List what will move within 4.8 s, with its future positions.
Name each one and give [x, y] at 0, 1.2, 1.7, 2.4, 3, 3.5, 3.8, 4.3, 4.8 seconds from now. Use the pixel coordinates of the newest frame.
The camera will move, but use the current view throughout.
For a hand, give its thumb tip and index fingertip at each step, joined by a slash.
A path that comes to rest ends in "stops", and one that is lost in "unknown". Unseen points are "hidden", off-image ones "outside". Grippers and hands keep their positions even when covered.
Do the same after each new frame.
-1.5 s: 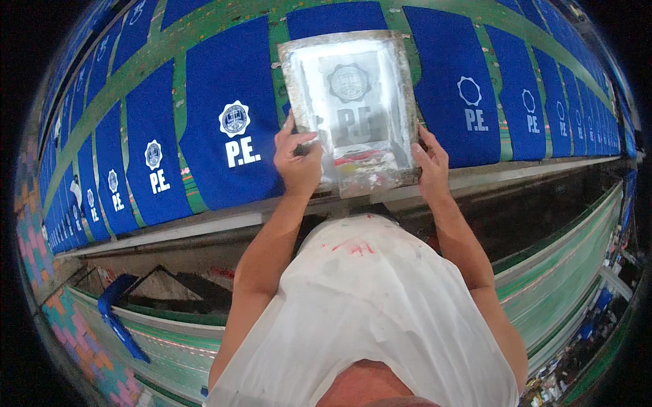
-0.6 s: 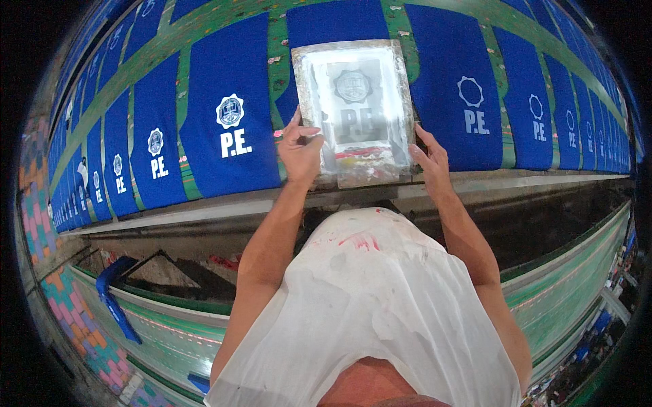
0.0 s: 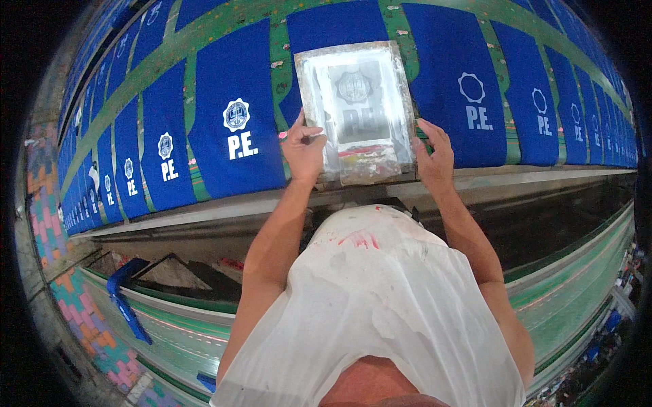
ink-stained squeegee: [369, 165] [363, 124] [355, 60] [377, 157] [372, 153] [355, 60] [355, 58] [368, 115] [372, 152]
left hand: [323, 136]/[321, 130] [325, 143]/[318, 117] [322, 136]/[318, 118] [322, 136]/[321, 119] [316, 136]/[317, 120] [312, 134]/[315, 122] [315, 132]/[316, 119] [312, 128]/[316, 115] [312, 111]/[314, 96]
right hand: [412, 143]/[418, 121] [375, 137]/[359, 121] [374, 71]/[350, 57] [388, 170]/[368, 157] [384, 169]/[366, 153] [371, 69]/[351, 56] [368, 66]/[349, 56] [381, 122]/[360, 111] [391, 160]/[372, 150]

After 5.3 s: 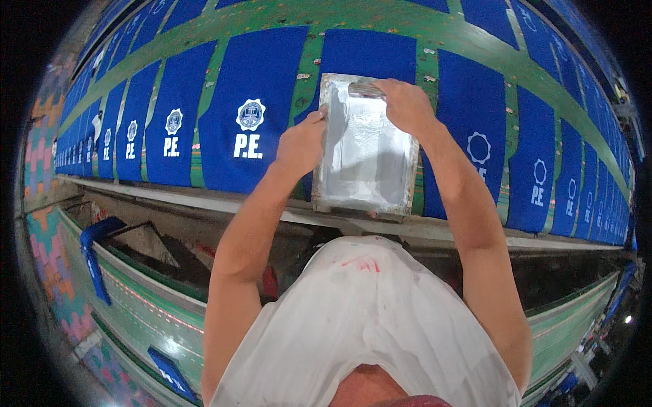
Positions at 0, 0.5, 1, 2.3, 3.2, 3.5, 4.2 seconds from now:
screen printing frame: [367, 144] [367, 142] [369, 144] [370, 143] [372, 139] [374, 135] [470, 161]
ink-stained squeegee: [371, 90] [368, 187] [373, 100] [367, 167] [364, 204] [365, 203] [464, 216]
left hand: [315, 136]/[325, 123] [312, 137]/[326, 121] [319, 137]/[329, 119] [320, 136]/[330, 116] [327, 160]/[331, 154] [326, 154]/[329, 147] [442, 175]/[443, 172]
right hand: [389, 102]/[376, 89] [381, 199]/[366, 186] [390, 110]/[377, 97] [387, 178]/[369, 162] [408, 195]/[420, 172] [412, 198]/[424, 173] [493, 208]/[499, 192]

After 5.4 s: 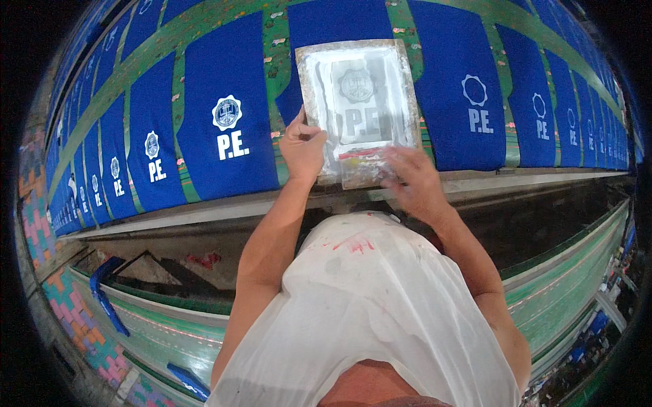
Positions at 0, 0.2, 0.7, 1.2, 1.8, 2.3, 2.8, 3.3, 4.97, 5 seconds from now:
ink-stained squeegee: [368, 169] [367, 161] [375, 170] [363, 112] [353, 61] [346, 77] [375, 94] [362, 117] [373, 163] [373, 160]
left hand: [323, 132]/[320, 134] [323, 132]/[319, 133] [322, 134]/[311, 106] [312, 133]/[315, 111] [312, 131]/[317, 112] [310, 129]/[316, 112] [312, 125]/[319, 109] [311, 132]/[316, 112] [312, 116]/[316, 94] [312, 114]/[316, 92]
right hand: [391, 179]/[386, 154] [387, 177]/[371, 158] [391, 184]/[375, 167] [384, 126]/[363, 110] [374, 75]/[352, 60] [364, 78]/[341, 73] [389, 88]/[375, 92] [388, 122]/[367, 113] [393, 164]/[375, 151] [393, 166]/[375, 153]

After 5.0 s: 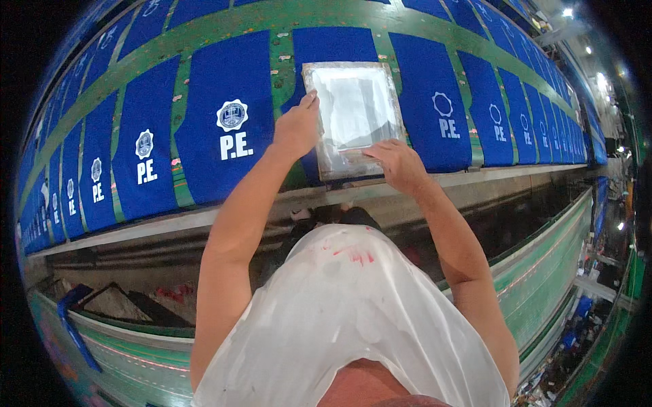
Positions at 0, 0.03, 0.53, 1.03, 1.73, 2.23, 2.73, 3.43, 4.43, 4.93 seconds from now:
screen printing frame: [356, 120] [356, 120] [352, 118] [351, 120] [354, 115] [354, 115] [354, 116] [352, 119] [358, 104] [433, 113]
ink-stained squeegee: [367, 160] [366, 157] [356, 94] [356, 120] [351, 85] [362, 122] [354, 79] [362, 164] [370, 167] [447, 159]
left hand: [310, 121]/[315, 102] [310, 119]/[314, 100] [303, 118]/[308, 100] [299, 121]/[307, 102] [301, 116]/[312, 99] [303, 111]/[311, 102] [301, 112]/[311, 101] [320, 137]/[308, 114] [320, 136]/[321, 128] [412, 134]/[412, 129]
right hand: [384, 160]/[368, 149] [384, 161]/[368, 151] [372, 99]/[352, 92] [371, 130]/[355, 122] [371, 94]/[352, 85] [381, 123]/[363, 117] [370, 85]/[353, 76] [378, 178]/[364, 163] [405, 151]/[407, 129] [467, 149]/[465, 135]

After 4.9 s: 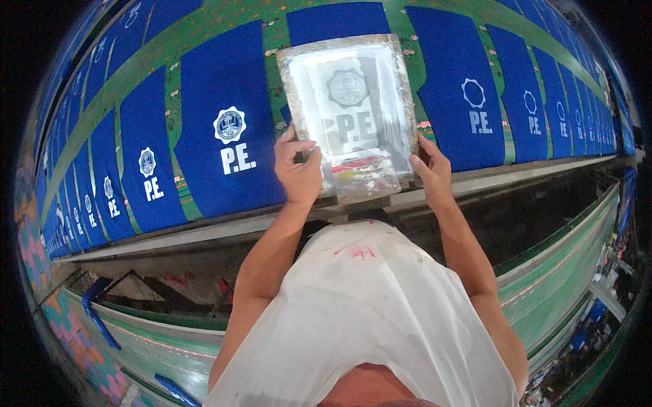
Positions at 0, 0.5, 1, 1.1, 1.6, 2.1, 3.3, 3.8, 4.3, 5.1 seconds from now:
screen printing frame: [349, 113] [360, 117] [361, 117] [360, 118] [360, 115] [366, 119] stops
ink-stained squeegee: [366, 179] [375, 178] [376, 176] [376, 176] [368, 160] [385, 171] [362, 72] [378, 172] [382, 171] [360, 70]
left hand: [315, 148]/[311, 144] [327, 147]/[322, 146] [328, 145]/[323, 146] [328, 144]/[322, 147] [328, 145]/[321, 134] [331, 142]/[322, 119] [322, 142]/[323, 127] [309, 106]/[310, 90] [304, 105]/[307, 86] [305, 110]/[310, 87]
right hand: [410, 157]/[414, 133] [418, 158]/[420, 136] [420, 158]/[425, 137] [413, 169]/[417, 144] [390, 171]/[371, 158] [403, 187]/[383, 169] [379, 80]/[358, 69] [393, 183]/[377, 170] [399, 187]/[381, 170] [379, 78]/[358, 66]

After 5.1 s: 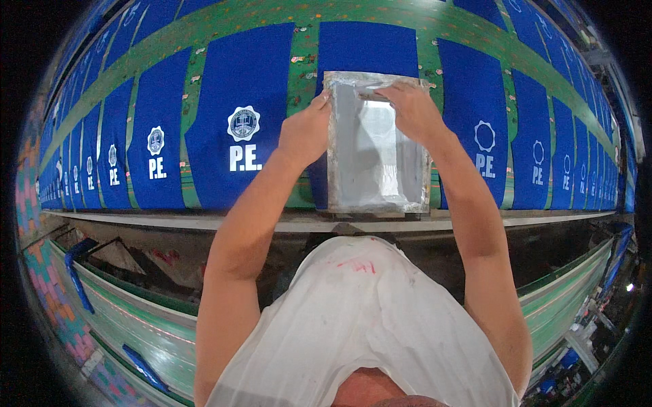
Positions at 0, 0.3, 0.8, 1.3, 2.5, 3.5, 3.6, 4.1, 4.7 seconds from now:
screen printing frame: [377, 142] [379, 142] [378, 143] [379, 142] [376, 142] [380, 138] [369, 137] [253, 199] [255, 191]
ink-stained squeegee: [380, 94] [380, 174] [382, 87] [381, 196] [376, 186] [379, 209] [372, 212] [276, 276] [271, 270]
left hand: [320, 125]/[329, 102] [321, 119]/[328, 101] [319, 128]/[329, 101] [319, 127]/[329, 100] [318, 121]/[325, 100] [337, 165]/[341, 161] [322, 168]/[324, 161] [214, 251]/[205, 247] [221, 241]/[209, 231]
right hand: [398, 106]/[379, 91] [400, 187]/[380, 171] [403, 98]/[382, 84] [398, 206]/[378, 194] [395, 197]/[380, 182] [418, 190]/[427, 161] [415, 194]/[425, 160] [335, 265]/[316, 204] [329, 260]/[315, 208]

